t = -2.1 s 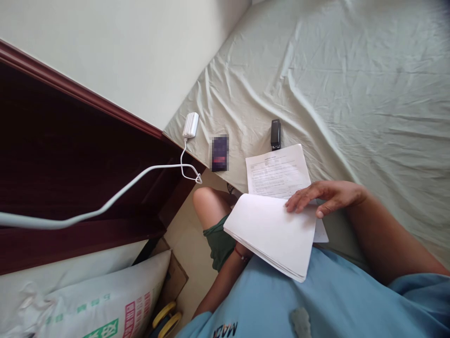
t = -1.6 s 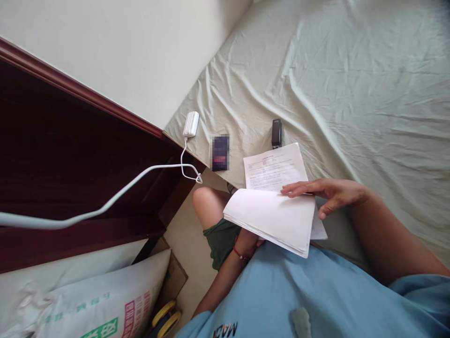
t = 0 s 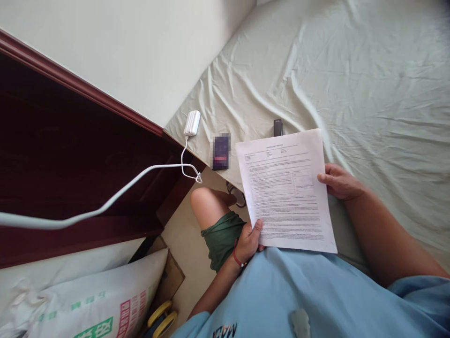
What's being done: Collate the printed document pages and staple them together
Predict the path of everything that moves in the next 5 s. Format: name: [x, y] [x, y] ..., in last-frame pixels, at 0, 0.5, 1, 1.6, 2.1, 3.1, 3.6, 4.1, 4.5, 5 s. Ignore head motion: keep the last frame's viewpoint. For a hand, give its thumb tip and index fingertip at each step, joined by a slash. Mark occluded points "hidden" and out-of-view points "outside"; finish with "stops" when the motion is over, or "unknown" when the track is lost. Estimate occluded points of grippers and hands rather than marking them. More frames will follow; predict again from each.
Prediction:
stack of printed document pages: [285, 191] [290, 188] [289, 189] [292, 193] [292, 192] [293, 188] [309, 189] [308, 187] [308, 190] [300, 192]
left hand: [262, 219]/[267, 233] [269, 221]/[275, 226] unknown
right hand: [314, 176]/[295, 170] [305, 176]/[300, 172] [304, 179]/[296, 173] [311, 161]/[300, 163] [310, 156]/[301, 159] [314, 150]/[315, 156] [336, 148]/[335, 153] [291, 150]/[273, 142] [286, 149]/[275, 142] unknown

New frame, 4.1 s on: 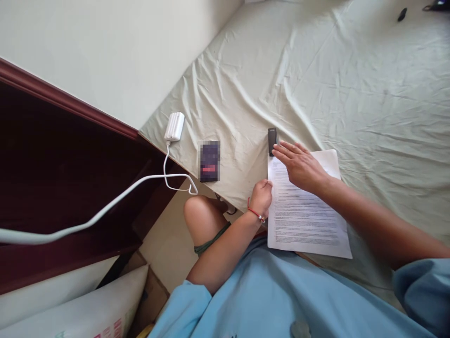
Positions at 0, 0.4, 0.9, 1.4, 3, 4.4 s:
stack of printed document pages: [306, 201] [305, 204] [298, 206] [300, 211] [287, 191] [290, 192]
left hand: [273, 182]/[275, 188] [270, 183]/[274, 189] [263, 186]/[263, 196] [263, 188]/[263, 197] [259, 194]/[257, 200] [253, 199]/[249, 194]

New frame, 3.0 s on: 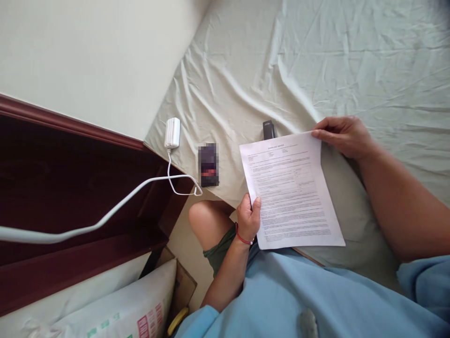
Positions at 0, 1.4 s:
left hand: [259, 196]/[259, 201] [254, 202]/[250, 196]
right hand: [310, 134]/[314, 138] [322, 139]/[321, 143]

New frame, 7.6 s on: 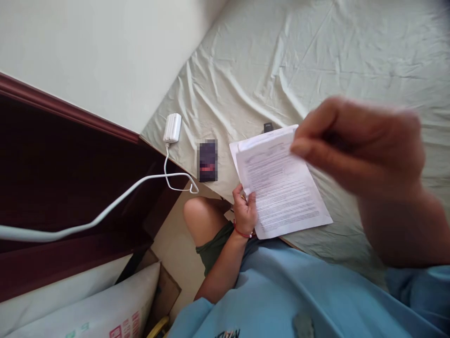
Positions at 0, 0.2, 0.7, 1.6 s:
right hand: [288, 150]/[308, 159] [300, 122]/[304, 124] [291, 135]/[299, 130] unknown

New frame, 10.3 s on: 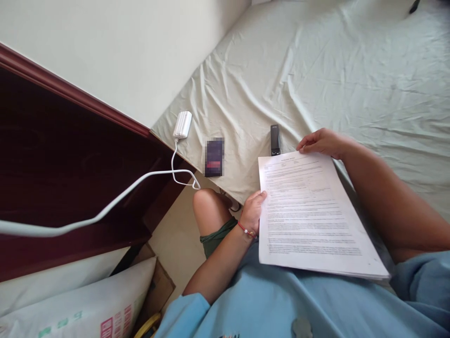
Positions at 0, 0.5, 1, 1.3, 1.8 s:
stack of printed document pages: [308, 208] [304, 205] [296, 199] [300, 196] [307, 199]
left hand: [273, 191]/[269, 195] [269, 189]/[269, 191] [265, 186]/[264, 189] [270, 180]/[267, 184] [277, 178]/[272, 182]
right hand: [294, 153]/[298, 151] [290, 150]/[294, 147] [285, 148]/[287, 145] [292, 147]/[295, 144] [290, 145]/[273, 141]

